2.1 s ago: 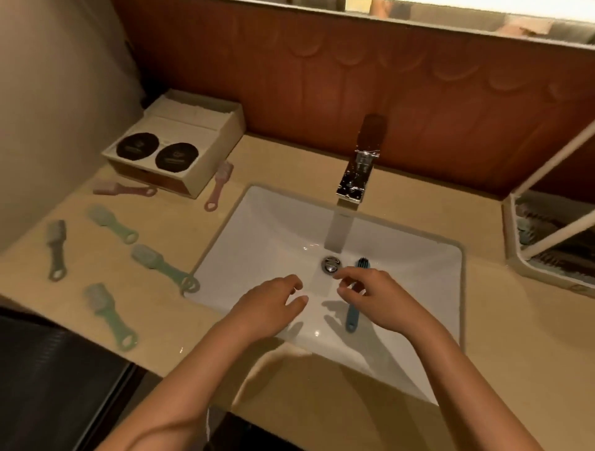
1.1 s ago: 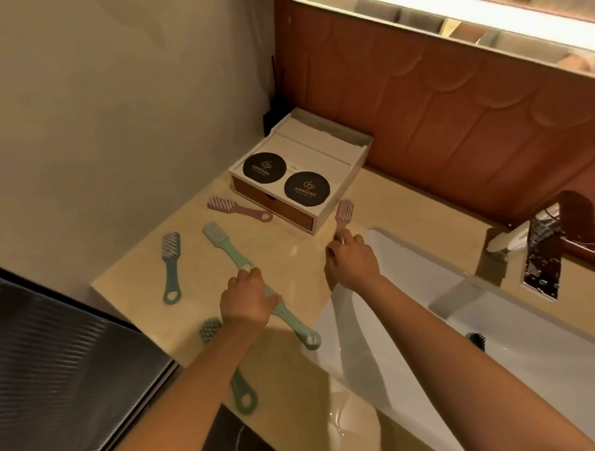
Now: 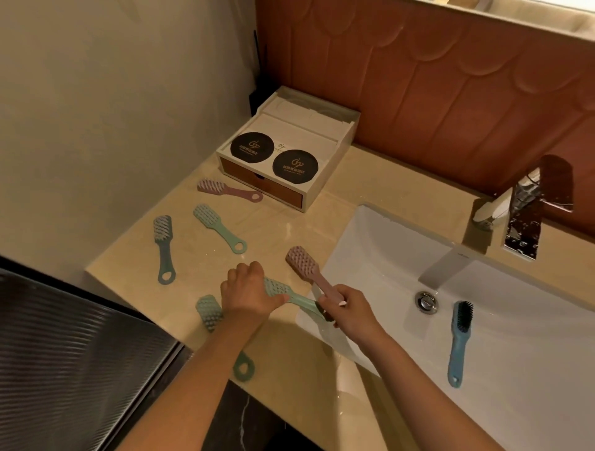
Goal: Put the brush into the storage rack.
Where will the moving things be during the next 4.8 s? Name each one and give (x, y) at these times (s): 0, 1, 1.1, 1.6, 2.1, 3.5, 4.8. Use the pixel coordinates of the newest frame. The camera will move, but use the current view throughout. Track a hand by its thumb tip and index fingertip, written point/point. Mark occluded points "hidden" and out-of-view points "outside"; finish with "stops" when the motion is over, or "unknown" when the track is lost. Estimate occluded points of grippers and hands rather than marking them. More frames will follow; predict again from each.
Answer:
light green brush: (294, 298) (383, 298) (403, 302) (514, 346) outside outside outside
pink brush: (315, 274) (436, 303) (446, 307) outside outside outside outside
left hand: (288, 292)/(260, 270) (401, 296)/(406, 284) (427, 303)/(431, 289) (570, 354)/(579, 347) outside outside outside
right hand: (317, 298)/(321, 305) (431, 330)/(429, 316) (462, 333)/(447, 321) outside outside outside outside

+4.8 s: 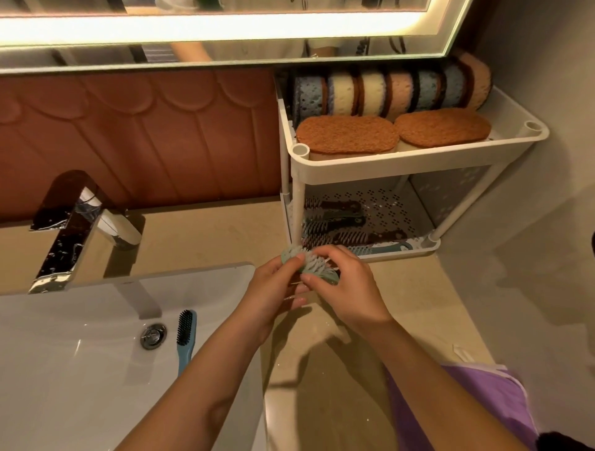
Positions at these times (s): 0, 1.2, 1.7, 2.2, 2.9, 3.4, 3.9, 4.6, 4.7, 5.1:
light green brush: (315, 266) (350, 221) (347, 225) (349, 225) hidden hidden hidden hidden hidden hidden
left hand: (306, 254)/(313, 260) (305, 220)/(303, 212) (305, 220)/(302, 213) (306, 220)/(303, 215) (292, 247)/(281, 232) (194, 362)/(195, 359) outside outside outside outside
right hand: (302, 271)/(308, 249) (352, 221)/(349, 215) (354, 224)/(350, 220) (365, 219)/(359, 222) (340, 235)/(334, 236) (209, 338)/(199, 344) outside outside outside outside

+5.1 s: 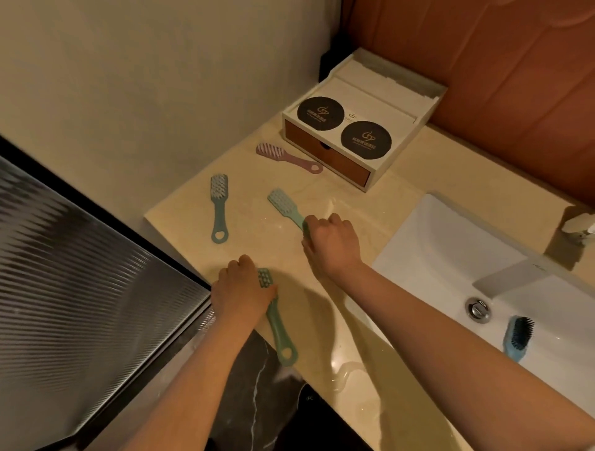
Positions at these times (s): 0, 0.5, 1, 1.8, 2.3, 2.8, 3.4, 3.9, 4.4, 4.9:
light green brush: (293, 213) (310, 234) (396, 289) outside outside outside outside outside hidden hidden
light green brush: (274, 315) (274, 305) (331, 308) (587, 403) outside outside outside outside outside outside
left hand: (276, 281)/(249, 266) (281, 267)/(263, 253) (326, 260)/(329, 260) outside outside outside outside outside outside outside
right hand: (307, 233)/(311, 224) (328, 249)/(329, 236) (396, 307)/(392, 309) outside outside outside outside outside outside outside

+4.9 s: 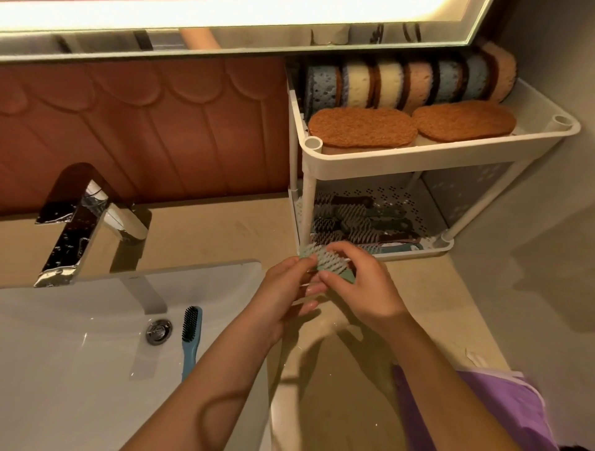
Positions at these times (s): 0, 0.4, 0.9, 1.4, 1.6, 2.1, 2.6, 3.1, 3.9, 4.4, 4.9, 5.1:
light green brush: (331, 265) (367, 217) (353, 195) (346, 196) (344, 197) hidden hidden hidden hidden hidden hidden hidden
left hand: (318, 255)/(322, 260) (322, 221)/(316, 199) (313, 219)/(309, 209) (313, 218)/(309, 211) (314, 218)/(309, 210) (315, 243)/(299, 223) (210, 355)/(213, 357) outside/(11, 438) outside outside outside outside
right hand: (319, 268)/(323, 243) (360, 223)/(365, 205) (352, 196)/(361, 166) (352, 196)/(350, 180) (350, 193)/(343, 187) (346, 227)/(347, 219) (255, 326)/(250, 318) (39, 406)/(40, 396) outside outside outside outside

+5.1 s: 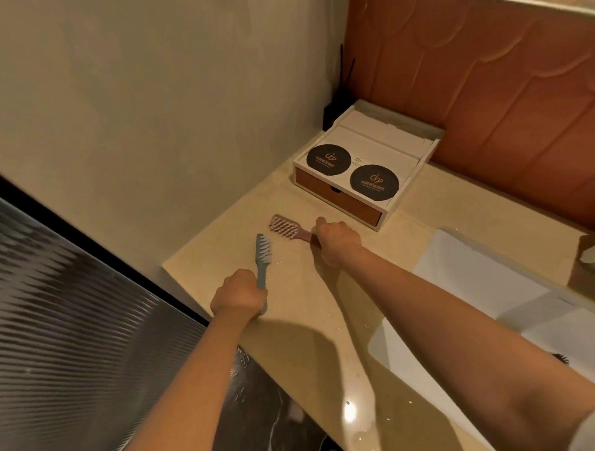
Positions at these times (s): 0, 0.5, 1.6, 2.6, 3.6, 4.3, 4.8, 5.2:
gray-blue brush with white bristles: (262, 269) (382, 319) outside hidden hidden outside outside outside
pink brush: (303, 234) (400, 300) outside outside outside stops
left hand: (262, 291)/(255, 294) (351, 322)/(353, 326) outside outside outside outside outside outside
right hand: (319, 243)/(318, 228) (396, 326)/(390, 324) outside outside outside outside outside outside

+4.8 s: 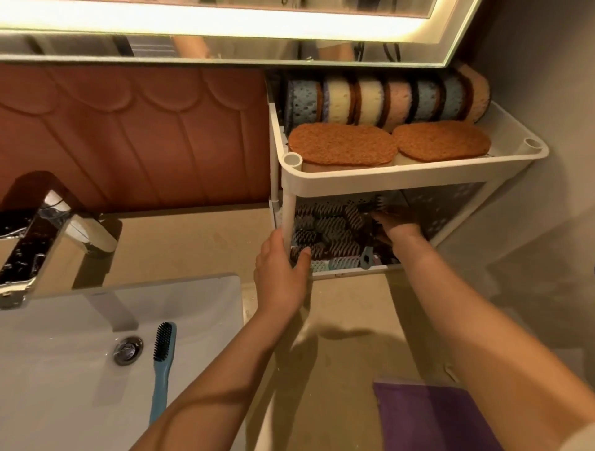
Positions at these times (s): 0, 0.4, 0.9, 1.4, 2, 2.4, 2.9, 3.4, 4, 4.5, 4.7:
blue brush with black bristles: (162, 373) (162, 373) (162, 373) (162, 373) (162, 373) (155, 389) (144, 365) (234, 319) (351, 281) (382, 233) (378, 231)
left hand: (306, 244)/(290, 228) (294, 234)/(295, 231) (265, 283)/(259, 268) (138, 406)/(138, 412) (130, 416)/(140, 414) (120, 426)/(131, 418) (99, 418)/(100, 422) (200, 378)/(173, 392) (289, 293)/(279, 268) (294, 228)/(294, 221) (294, 227)/(292, 217)
right hand: (364, 212)/(373, 212) (360, 211)/(372, 210) (339, 250)/(334, 249) (183, 377)/(182, 376) (160, 404)/(157, 401) (142, 402)/(151, 406) (122, 383)/(118, 386) (198, 345)/(201, 357) (336, 288)/(333, 291) (374, 231)/(379, 240) (371, 226)/(382, 225)

